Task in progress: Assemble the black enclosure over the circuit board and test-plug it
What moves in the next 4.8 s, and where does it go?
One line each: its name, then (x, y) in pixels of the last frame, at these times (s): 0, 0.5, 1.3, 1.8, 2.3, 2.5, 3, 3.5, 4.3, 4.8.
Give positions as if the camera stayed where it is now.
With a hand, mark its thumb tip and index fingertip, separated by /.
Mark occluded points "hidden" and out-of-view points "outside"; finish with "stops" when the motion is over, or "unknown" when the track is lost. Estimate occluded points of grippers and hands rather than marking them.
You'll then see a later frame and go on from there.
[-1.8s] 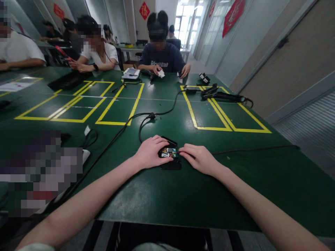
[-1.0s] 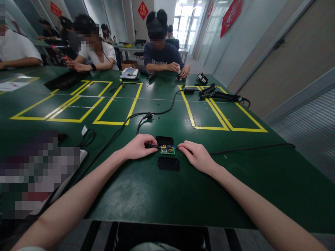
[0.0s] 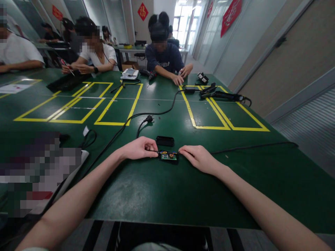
black plastic enclosure lid: (165, 141) (165, 141) (165, 141) (165, 141) (169, 142) (172, 143) (175, 143) (174, 146) (171, 151) (172, 153)
left hand: (160, 158)/(157, 156) (159, 155)/(157, 154) (156, 151)/(156, 153) (159, 151)/(162, 144) (162, 151)/(165, 147) (163, 151)/(169, 147) (163, 152)/(169, 148) (163, 152)/(167, 143) (165, 157)/(168, 150) (170, 159)/(168, 152)
right hand: (180, 152)/(177, 156) (179, 152)/(177, 155) (180, 151)/(177, 153) (176, 155)/(180, 157) (177, 148)/(172, 145) (178, 145)/(177, 146) (180, 147)/(177, 140) (181, 152)/(177, 147) (177, 158)/(170, 149) (175, 160)/(172, 152)

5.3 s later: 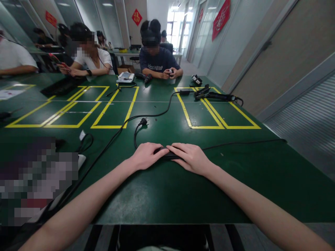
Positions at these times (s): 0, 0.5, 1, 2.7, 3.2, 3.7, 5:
green circuit board with attached black power cord: (169, 155) (169, 157) (173, 149) hidden (239, 132) (241, 131) hidden
black plastic enclosure base: (169, 158) (170, 161) (172, 152) hidden (238, 134) (238, 133) hidden
black plastic enclosure lid: (169, 153) (169, 154) (173, 146) hidden (243, 128) (243, 127) hidden
left hand: (169, 152)/(164, 154) (170, 159)/(165, 155) (163, 146)/(165, 139) (162, 149)/(166, 149) (162, 150)/(164, 151) (162, 150)/(164, 152) (160, 147)/(161, 149)
right hand: (172, 159)/(165, 149) (174, 152)/(168, 152) (177, 153)/(170, 142) unknown

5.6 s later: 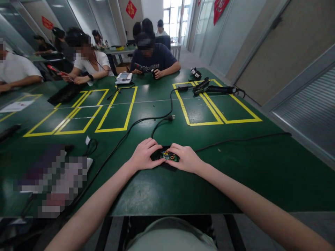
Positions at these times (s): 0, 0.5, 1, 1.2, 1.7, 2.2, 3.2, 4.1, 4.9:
green circuit board with attached black power cord: (170, 156) (169, 153) (167, 152) (168, 151) (166, 151) (166, 148) (164, 153) (167, 150) (166, 150)
black plastic enclosure base: (169, 165) (168, 164) (168, 161) (168, 161) (168, 161) (168, 161) (165, 157) (167, 154) (167, 154)
black plastic enclosure lid: (166, 149) (166, 143) stops
left hand: (164, 159)/(162, 151) (164, 155)/(161, 149) (160, 151)/(161, 148) (160, 152)/(162, 148) (159, 150)/(161, 145) (157, 147)/(160, 144) (162, 159)/(160, 150) (159, 148)/(161, 147) (159, 148)/(159, 139)
right hand: (165, 161)/(165, 155) (168, 159)/(166, 145) (168, 157)/(167, 149) (166, 156)/(169, 149) (175, 153)/(172, 148) (178, 147)/(173, 148) (175, 151)/(172, 153) (177, 151)/(174, 154) (175, 146)/(174, 147)

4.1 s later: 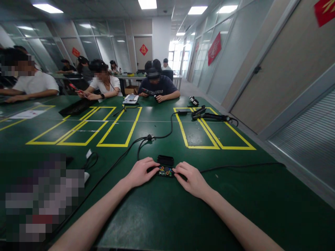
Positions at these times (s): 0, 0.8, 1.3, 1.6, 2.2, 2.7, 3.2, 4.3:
black plastic enclosure lid: (165, 160) (165, 160) (166, 161) (166, 161) (165, 164) (165, 170) (164, 171) (167, 173)
left hand: (158, 168)/(160, 167) (158, 167)/(159, 158) (159, 169)/(163, 166) (159, 168)/(162, 167) (158, 165)/(160, 160) (160, 177)/(160, 170) (160, 179)/(162, 168) (168, 180)/(168, 171)
right hand: (176, 173)/(173, 176) (175, 168)/(173, 168) (175, 166)/(171, 166) (174, 166)/(172, 163) (173, 167)/(171, 164) (176, 171)/(174, 170) (174, 179)/(170, 172) (169, 178)/(169, 173)

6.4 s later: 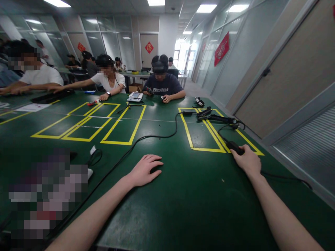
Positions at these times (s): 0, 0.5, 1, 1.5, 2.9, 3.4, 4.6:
green circuit board with attached black power cord: hidden (233, 149) (236, 148) (239, 147) (171, 174) (172, 175) (171, 170)
black plastic enclosure base: hidden (232, 152) (232, 151) (231, 150) (174, 183) stops
black plastic enclosure lid: hidden (237, 146) (241, 147) (245, 150) (173, 162) (173, 164) (173, 160)
left hand: (161, 172)/(164, 166) (160, 171)/(164, 166) (160, 171)/(164, 167) (160, 172)/(164, 167) (168, 186)/(171, 168) (165, 175)/(169, 172) (163, 168)/(164, 166)

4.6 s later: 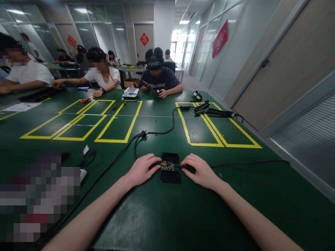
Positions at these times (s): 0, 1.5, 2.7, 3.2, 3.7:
left hand: (160, 165)/(161, 163) (159, 167)/(159, 169) (162, 177)/(166, 164) (162, 177)/(165, 157) (162, 176)/(165, 159)
right hand: (184, 168)/(182, 168) (180, 168)/(177, 171) (178, 163)/(176, 157) (177, 164)/(175, 158) (177, 164)/(173, 159)

